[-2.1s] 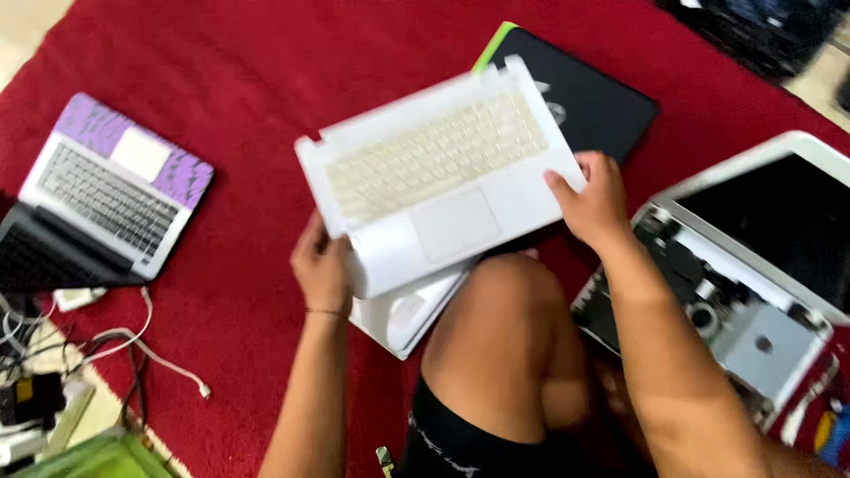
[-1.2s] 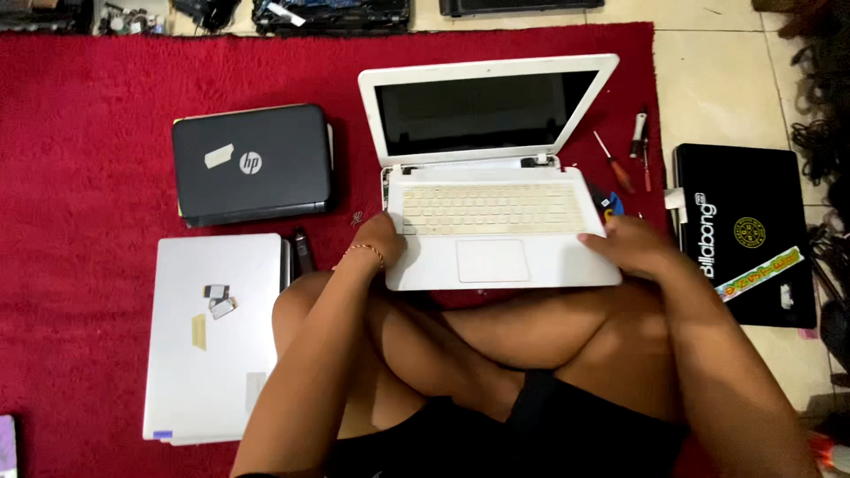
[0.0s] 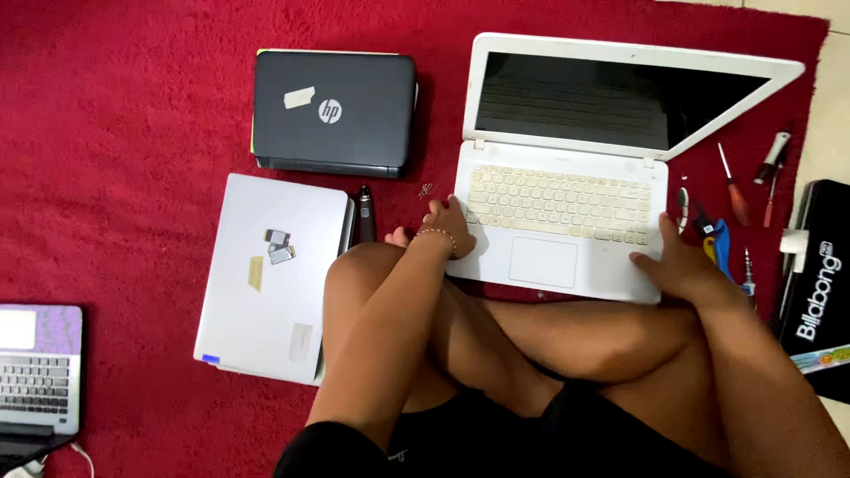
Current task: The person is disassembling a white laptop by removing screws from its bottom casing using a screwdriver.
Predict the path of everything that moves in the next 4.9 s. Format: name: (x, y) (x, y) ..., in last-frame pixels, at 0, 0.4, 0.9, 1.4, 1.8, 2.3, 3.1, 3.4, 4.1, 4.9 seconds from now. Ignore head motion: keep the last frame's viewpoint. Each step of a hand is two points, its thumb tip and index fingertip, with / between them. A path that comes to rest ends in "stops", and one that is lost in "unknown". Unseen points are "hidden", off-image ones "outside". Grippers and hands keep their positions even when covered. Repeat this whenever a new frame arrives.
white keyboard top panel: (558, 220) (560, 219) (559, 221) (560, 217) (576, 213) (559, 218) (558, 224) (559, 223) (554, 221) hidden
white ASUS laptop: (566, 166) (566, 166) (566, 166) (566, 166) (566, 166) (566, 166) (566, 166) (566, 166) (565, 174) (567, 217)
left hand: (469, 240)/(450, 198) (461, 249)/(451, 194) (464, 223)/(469, 198) (459, 224)/(469, 195) (488, 208)/(508, 161) (479, 248)/(510, 170) (490, 264)/(515, 173) (465, 269)/(483, 175) (527, 294)/(527, 289) (538, 315)/(533, 309)
right hand: (635, 258)/(665, 215) (607, 272)/(633, 232) (593, 288)/(625, 212) (513, 252)/(516, 162) (514, 251)/(519, 161) (579, 259)/(599, 167) (627, 278)/(655, 185) (631, 292)/(656, 199) (651, 140)/(672, 87) (570, 291)/(568, 275)

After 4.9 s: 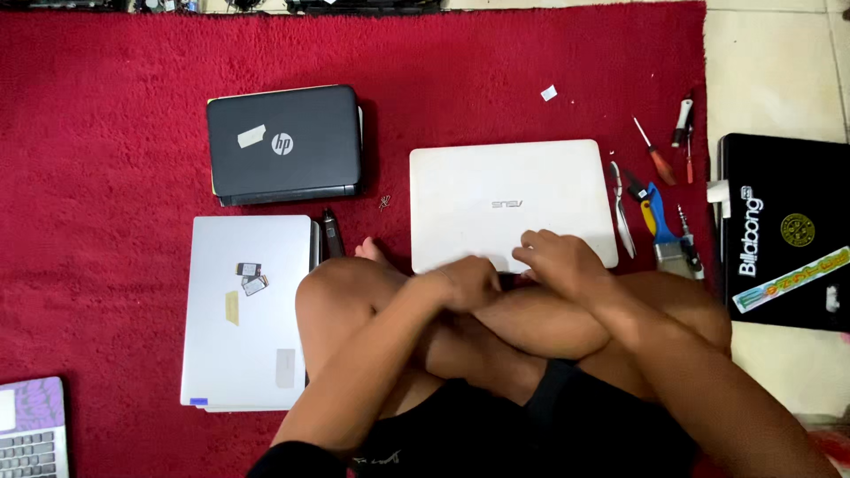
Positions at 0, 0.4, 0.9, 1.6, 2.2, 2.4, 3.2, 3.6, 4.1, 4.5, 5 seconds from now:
white ASUS laptop: (510, 206) (509, 210) (522, 189) (520, 171) (501, 186) (498, 192) (510, 219) stops
black and white precision screwdriver: (689, 242) (689, 242) (689, 242) (689, 242) (689, 242) (689, 242) (689, 242) (690, 228) (599, 111) (497, 124) (518, 113)
left hand: (502, 299)/(498, 296) (432, 227)/(417, 236) (434, 184)/(433, 206) (437, 186)/(422, 199) (432, 194)/(412, 192) (434, 198)/(414, 200) (420, 219)/(406, 211) (356, 173)/(360, 173) (364, 209)/(378, 202) (382, 200)/(385, 206) (429, 153)/(426, 148)
right hand: (529, 273)/(525, 259) (520, 277)/(505, 250) (507, 233)/(488, 213) (549, 184)/(578, 192) (533, 216)/(558, 179) (550, 197)/(590, 172) (694, 253)/(708, 255) (698, 252)/(695, 251) (629, 148)/(636, 128) (518, 156)/(521, 141) (534, 145)/(546, 137)

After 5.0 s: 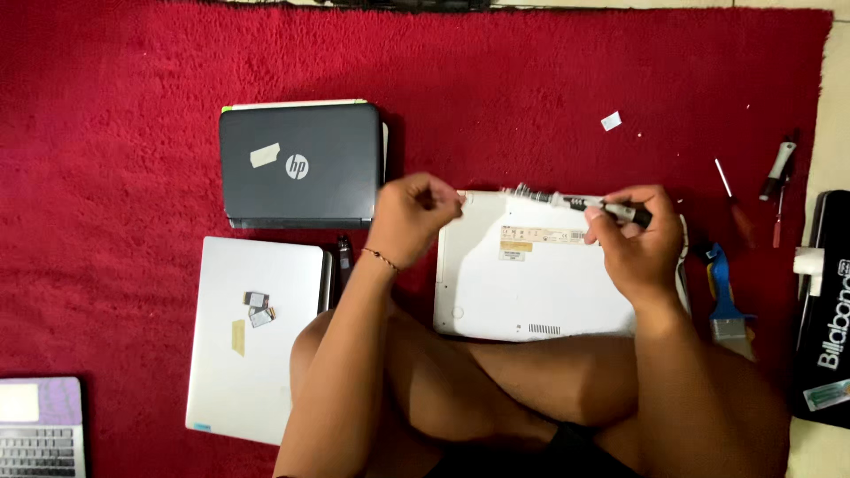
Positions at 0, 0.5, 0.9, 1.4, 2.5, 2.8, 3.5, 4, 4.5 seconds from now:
black and white precision screwdriver: (579, 203) (570, 206) (570, 208) (569, 213) (452, 181) (453, 181) (448, 184) (426, 195) (424, 196)
small screw: (461, 202) (491, 207) (491, 210) (490, 214) hidden hidden hidden hidden hidden
left hand: (461, 207)/(458, 201) (487, 215)/(486, 199) (489, 219)/(489, 204) (487, 224)/(492, 207) (435, 236)/(442, 201) (434, 243)/(444, 198) (436, 233)/(440, 194) (462, 210)/(452, 159) (453, 182)/(450, 126)
right hand: (591, 209)/(607, 201) (586, 211)/(604, 203) (585, 212)/(606, 209) (587, 218)/(608, 212) (477, 183)/(486, 171) (479, 182)/(486, 175) (472, 187)/(480, 179) (449, 187)/(477, 185) (438, 174)/(462, 166)

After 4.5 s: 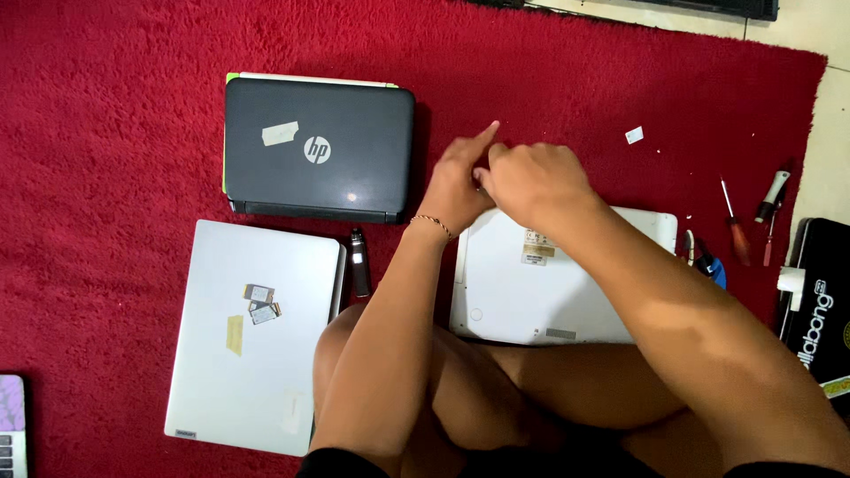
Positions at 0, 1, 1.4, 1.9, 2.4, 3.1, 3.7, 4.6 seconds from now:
left hand: (490, 180)/(497, 122) (429, 216)/(428, 225) (430, 218)/(432, 226) (446, 201)/(434, 202) (452, 178)/(434, 177) (459, 180)/(460, 183) (455, 184)/(446, 188) (453, 190)/(445, 191)
right hand: (485, 171)/(505, 165) (491, 181)/(508, 169) (488, 174)/(509, 171) (471, 184)/(497, 160) (480, 177)/(501, 161) stops

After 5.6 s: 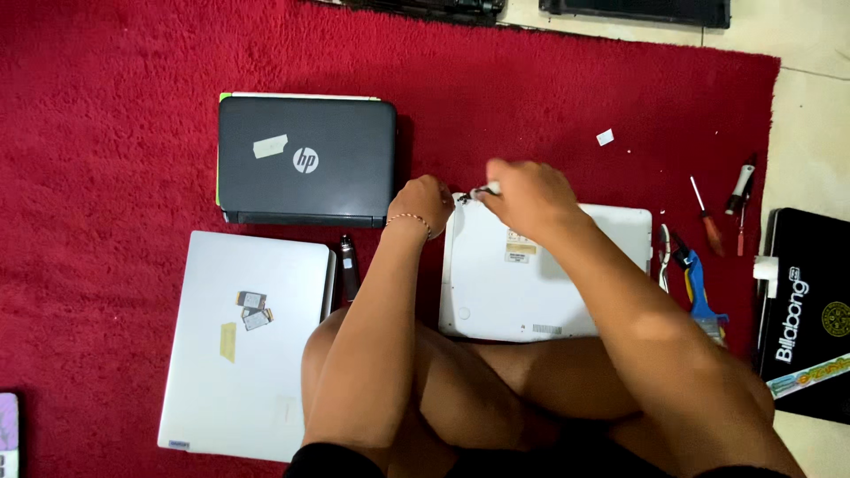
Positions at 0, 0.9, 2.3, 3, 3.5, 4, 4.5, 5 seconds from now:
black and white precision screwdriver: (483, 191) (579, 235) (561, 223) (533, 210) (527, 214) stops
left hand: (444, 199)/(444, 202) (508, 216)/(519, 212) (500, 247)/(509, 218) (433, 205)/(438, 205) (422, 211)/(420, 220) (426, 213)/(422, 220) (469, 208)/(460, 207) (476, 212)/(484, 210)
right hand: (484, 193)/(497, 185) (581, 243)/(597, 237) (566, 230)/(578, 226) (540, 202)/(562, 196) (533, 199)/(561, 203) (533, 191)/(550, 189) stops

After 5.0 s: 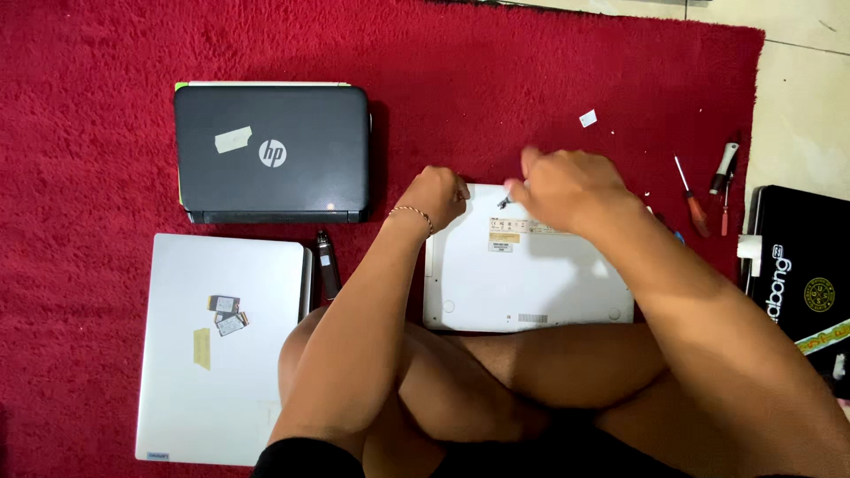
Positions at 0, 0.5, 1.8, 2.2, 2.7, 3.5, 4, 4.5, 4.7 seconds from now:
black and white precision screwdriver: (507, 200) (517, 190) (507, 196) (510, 196) (614, 204) (593, 233) (592, 236) (613, 224) (628, 208)
small screw: hidden hidden hidden hidden hidden (516, 210) (521, 216) (542, 207) (586, 204)
left hand: (458, 201)/(466, 198) (468, 210)/(472, 205) (471, 214)/(471, 210) (479, 209)/(470, 209) (506, 216)/(515, 207) (515, 219)/(519, 202) (516, 226)/(520, 209) (492, 212)/(498, 187) (460, 233)/(469, 184)
right hand: (517, 181)/(536, 177) (511, 193)/(530, 170) (517, 185)/(535, 174) (518, 192)/(527, 180) (618, 215)/(639, 203) (594, 240)/(612, 239) (599, 244)/(616, 238) (622, 236)/(630, 227) (635, 213)/(643, 205)

